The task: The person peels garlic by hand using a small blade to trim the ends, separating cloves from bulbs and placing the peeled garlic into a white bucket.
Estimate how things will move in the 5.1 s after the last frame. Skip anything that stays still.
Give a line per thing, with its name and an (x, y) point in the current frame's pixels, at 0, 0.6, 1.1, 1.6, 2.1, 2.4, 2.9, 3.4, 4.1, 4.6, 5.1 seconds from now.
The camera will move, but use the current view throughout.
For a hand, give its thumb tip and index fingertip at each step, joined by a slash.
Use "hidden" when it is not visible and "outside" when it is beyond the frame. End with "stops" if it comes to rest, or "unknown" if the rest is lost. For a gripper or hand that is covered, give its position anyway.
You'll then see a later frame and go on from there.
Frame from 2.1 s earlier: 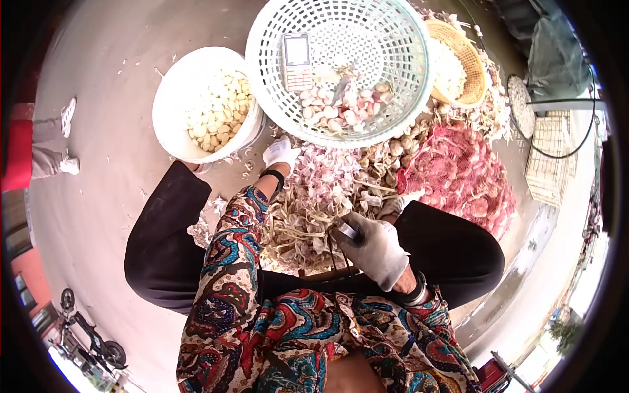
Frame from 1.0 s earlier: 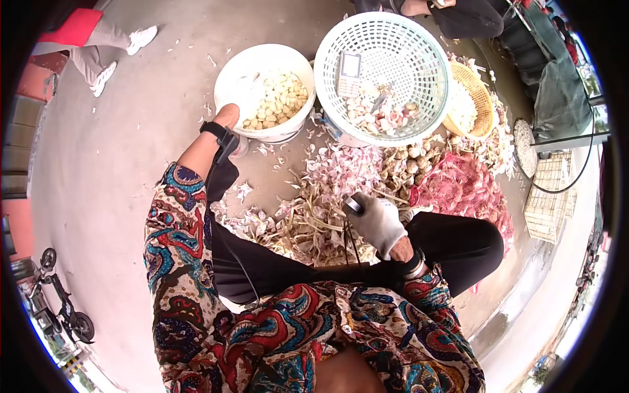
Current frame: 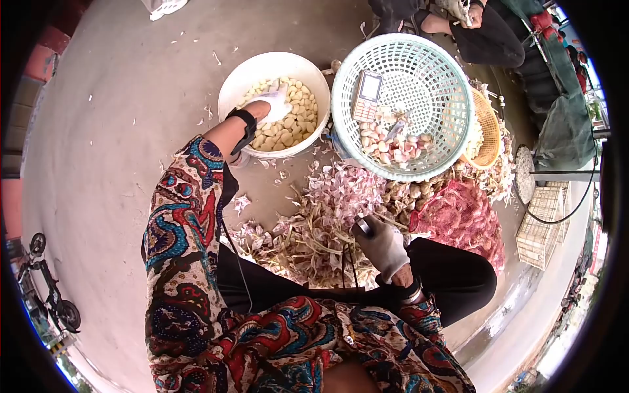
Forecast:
small metal blade: (364, 226) (370, 226) (371, 226) (376, 227) (453, 222) (453, 220) (442, 222) (452, 223) (434, 234) (450, 232) (410, 252)
garlic clove: hidden hidden hidden (306, 102) (440, 212) (430, 211) (431, 214) (429, 219) (423, 225) (416, 227) hidden
left hand: (291, 111)/(287, 92) (267, 80)/(263, 79) (265, 82)/(262, 81) (303, 99)/(311, 94) (439, 200)/(439, 203) (432, 201)/(429, 201) (430, 215)/(434, 204) (427, 216)/(436, 210) (423, 223)/(429, 214) (418, 225)/(424, 212) (349, 131)/(364, 126)
right hand: (354, 230)/(361, 229) (361, 229)/(368, 226) (367, 231)/(371, 224) (373, 235)/(372, 222) (435, 232)/(440, 223) (441, 230)/(442, 208) (431, 230)/(438, 226) (441, 228)/(443, 223) (421, 239)/(431, 226) (442, 236)/(439, 245) (400, 266)/(405, 250)

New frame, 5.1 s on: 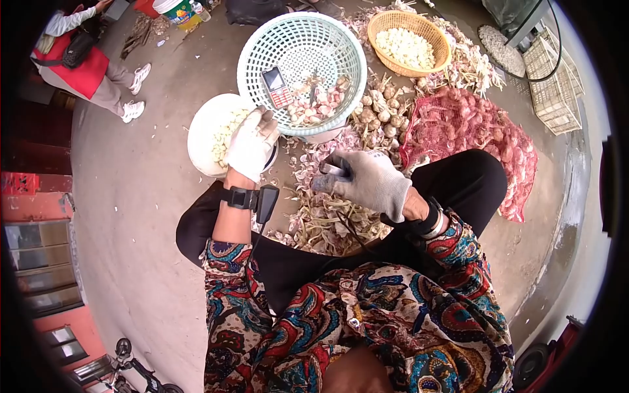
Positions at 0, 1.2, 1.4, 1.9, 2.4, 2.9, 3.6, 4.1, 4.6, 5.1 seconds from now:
small metal blade: (332, 170) (357, 125) (345, 139) (337, 137) (340, 139) (341, 145) (342, 158) (349, 141) (339, 145) (358, 132)
garlic clove: hidden hidden hidden (312, 131) (322, 142) (306, 140) (323, 156) (311, 138) (319, 145) (326, 153)
left hand: (249, 119)/(261, 108) (336, 133)/(336, 127) (328, 138)/(331, 128) (306, 135)/(312, 118) (318, 145)/(327, 133) (298, 138)/(309, 129) (318, 158)/(329, 149) (307, 140)/(315, 128) (311, 143)/(320, 135) (317, 150)/(328, 142)
right hand: (320, 185)/(335, 172) (351, 136)/(354, 120) (340, 147)/(343, 131) (335, 150)/(330, 141) (337, 152)/(336, 147) (342, 161)/(343, 153) (343, 172)/(340, 158) (344, 153)/(351, 146) (324, 153)/(332, 154) (346, 139)/(351, 142)

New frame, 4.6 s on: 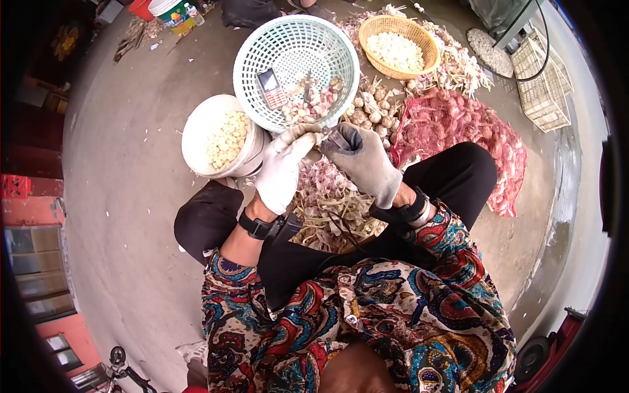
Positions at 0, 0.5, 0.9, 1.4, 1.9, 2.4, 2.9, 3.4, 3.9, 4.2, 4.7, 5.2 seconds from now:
small metal blade: (336, 139) (354, 127) (346, 165) (415, 211) (393, 209) (371, 209) (375, 205) (378, 177) (385, 195) (371, 211) (367, 216) (368, 224)
garlic clove: (316, 139) (323, 147) (324, 158) (372, 203) hidden hidden hidden hidden hidden hidden hidden hidden
garlic clove: hidden hidden hidden hidden hidden hidden hidden (357, 173) (343, 191) (348, 202) (348, 207) (353, 218)
left hand: (310, 137)/(317, 130) (315, 144)/(325, 137) (321, 156)/(325, 147) (358, 200)/(372, 190) (190, 118)/(199, 101) (271, 118)/(276, 111) (323, 119)/(314, 113) (355, 170)/(352, 165) (328, 192)/(340, 189) (334, 201)/(345, 194) (338, 205)/(345, 201) (345, 214)/(355, 210)
right hand: (322, 146)/(329, 147) (342, 133)/(347, 136) (342, 180)/(350, 162) (399, 210)/(405, 217) (392, 206)/(392, 220) (359, 210)/(363, 213) (362, 208)/(366, 203) (371, 187)/(377, 170) (378, 200)/(383, 196) (372, 219)/(375, 206) (366, 224)/(369, 210) (369, 227)/(371, 218)

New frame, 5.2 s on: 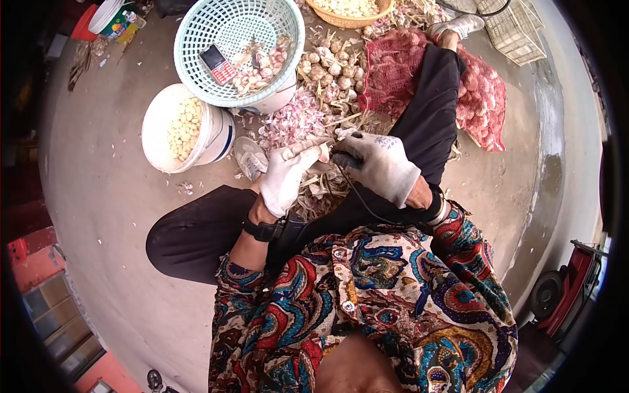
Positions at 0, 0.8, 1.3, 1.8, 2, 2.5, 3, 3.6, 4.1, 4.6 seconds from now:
small metal blade: (340, 153) (345, 149) (349, 144) (348, 149) (346, 153) (347, 158) (351, 148) (358, 139) (365, 117) (350, 134)
garlic clove: (323, 152) (325, 151) (324, 149) (326, 145) (328, 147) (326, 151) (333, 161) (335, 156) (310, 149) hidden
left hand: (314, 148)/(325, 144) (312, 150)/(323, 142) (313, 146)/(321, 138) (316, 145)/(322, 137) (318, 147)/(323, 137) (319, 150)/(326, 139) (325, 157)/(333, 142) (331, 161)/(333, 147) (302, 153)/(309, 138) (226, 85)/(230, 77)
right hand: (341, 157)/(341, 147) (341, 158)/(343, 149) (339, 152)/(342, 144) (343, 160)/(349, 148) (342, 164)/(346, 155) (344, 161)/(349, 157) (337, 155)/(341, 149) (343, 144)/(344, 152) (355, 122)/(351, 125) (339, 136)/(342, 146)

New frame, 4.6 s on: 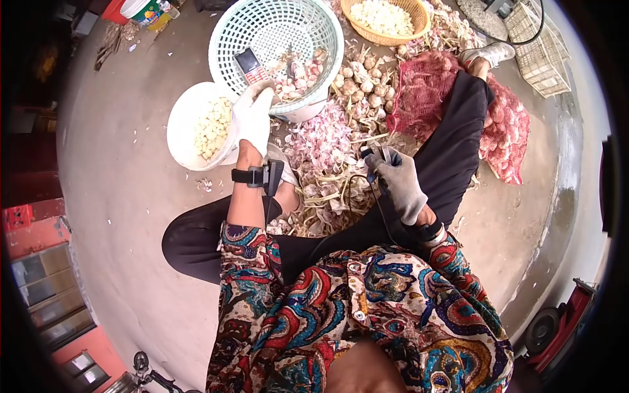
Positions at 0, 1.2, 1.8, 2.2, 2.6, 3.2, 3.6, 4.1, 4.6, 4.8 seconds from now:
small metal blade: (378, 155) (368, 161) (388, 149) (369, 167) (376, 159) (370, 174) (372, 181) (377, 164) (387, 156) (379, 166)
garlic clove: hidden (351, 150) (348, 162) (353, 157) (352, 166) (353, 169) (354, 171) (360, 184) stops
left hand: (265, 91)/(268, 83) (341, 161)/(352, 152) (343, 165)/(351, 158) (345, 157)/(351, 149) (345, 167)/(353, 160) (350, 168)/(355, 159) (350, 170)/(355, 164) (352, 178)/(359, 171) stops
right hand: (369, 156)/(370, 165) (369, 169)/(374, 155) (387, 159)/(392, 147) (369, 177)/(374, 163) (377, 167)/(382, 157) (370, 184)/(374, 170) (373, 189)/(373, 176) (367, 178)/(370, 170) (371, 169)/(373, 166) (369, 176)/(372, 176)

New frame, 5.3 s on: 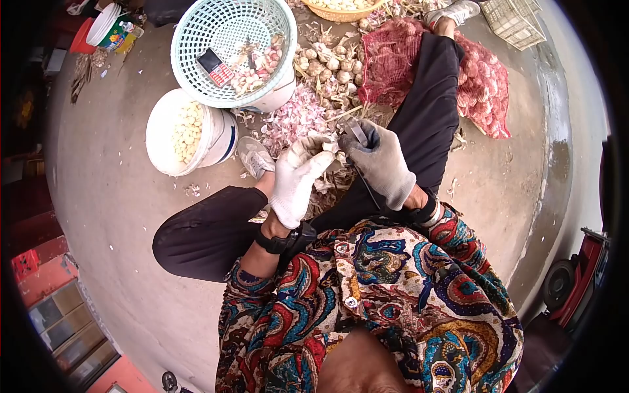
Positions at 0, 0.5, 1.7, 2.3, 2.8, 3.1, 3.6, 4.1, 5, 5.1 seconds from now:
small metal blade: (358, 133) (360, 128) (354, 141) (342, 159) (346, 151) (355, 137) (343, 145) (341, 152) (341, 154) (341, 158)
garlic clove: (331, 148) (338, 151) (311, 145) (323, 164) (323, 155) (304, 141) (323, 155) stops
left hand: (325, 153)/(328, 141) (333, 158)/(337, 147) (303, 148)/(313, 138) (318, 166)/(330, 151) (322, 162)/(329, 143) (302, 148)/(305, 124) (324, 158)/(320, 129) (320, 159)/(317, 133) stops
right hand: (342, 141)/(350, 148) (346, 133)/(346, 137) (351, 153)/(354, 139) (345, 167)/(347, 153) (344, 161)/(347, 149) (352, 147)/(358, 137) (337, 149)/(340, 142) (340, 157)/(333, 139) stops

